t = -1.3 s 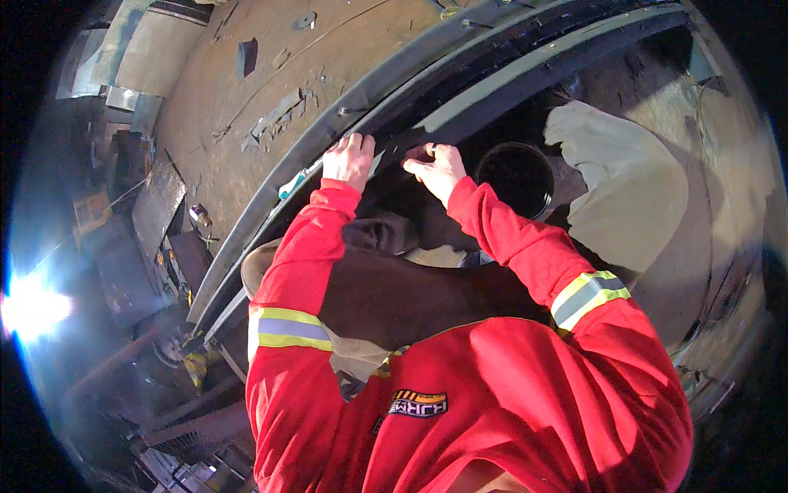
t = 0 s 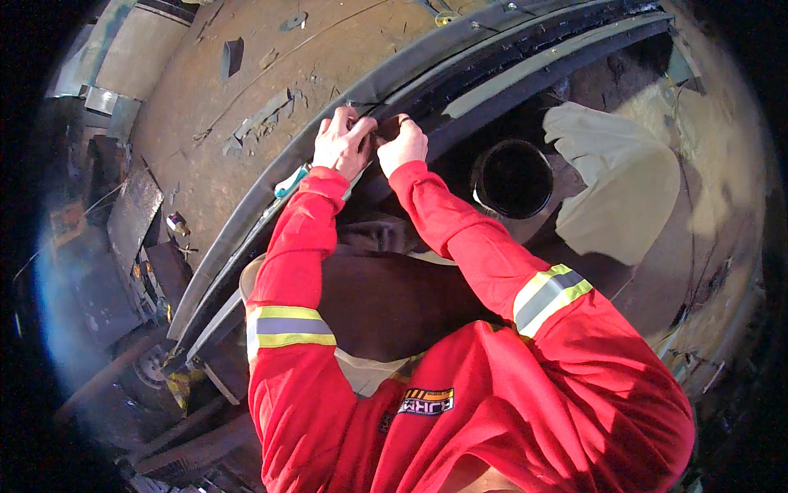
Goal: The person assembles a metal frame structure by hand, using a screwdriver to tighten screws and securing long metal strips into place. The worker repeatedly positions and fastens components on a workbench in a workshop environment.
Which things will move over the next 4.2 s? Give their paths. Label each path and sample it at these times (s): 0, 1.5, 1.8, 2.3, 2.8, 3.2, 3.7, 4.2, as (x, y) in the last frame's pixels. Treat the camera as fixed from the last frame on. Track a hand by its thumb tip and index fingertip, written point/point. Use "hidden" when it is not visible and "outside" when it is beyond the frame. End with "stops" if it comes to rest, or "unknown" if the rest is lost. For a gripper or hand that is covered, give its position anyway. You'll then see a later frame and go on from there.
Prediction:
left hand: (370, 139)/(368, 122) (354, 143)/(341, 122) (350, 144)/(337, 125) (349, 144)/(335, 125) (361, 173)/(355, 166) (361, 176)/(374, 147) (363, 174)/(372, 146) (370, 155)/(371, 152)
right hand: (379, 140)/(388, 124) (389, 133)/(394, 130) (379, 136)/(397, 125) (384, 137)/(397, 127) (380, 135)/(391, 134) (382, 140)/(389, 139) (380, 140)/(386, 144) (376, 138)/(389, 136)

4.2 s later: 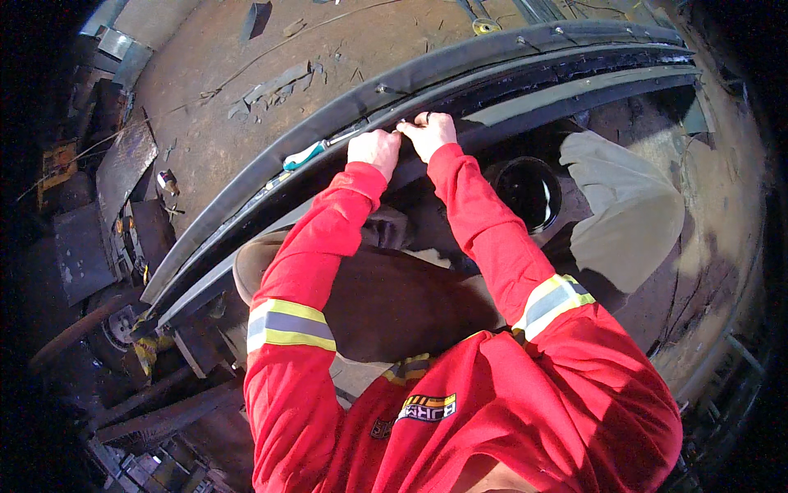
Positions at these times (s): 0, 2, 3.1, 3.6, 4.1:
small black putty lump: hidden (521, 111) (556, 112) (536, 76) (535, 77)
left hand: (390, 143)/(389, 140) (529, 68)/(524, 61) (523, 67)/(536, 64) stops
right hand: (399, 127)/(411, 128) (534, 103)/(525, 101) (553, 104)/(557, 102) (532, 78)/(539, 72) (530, 76)/(536, 73)

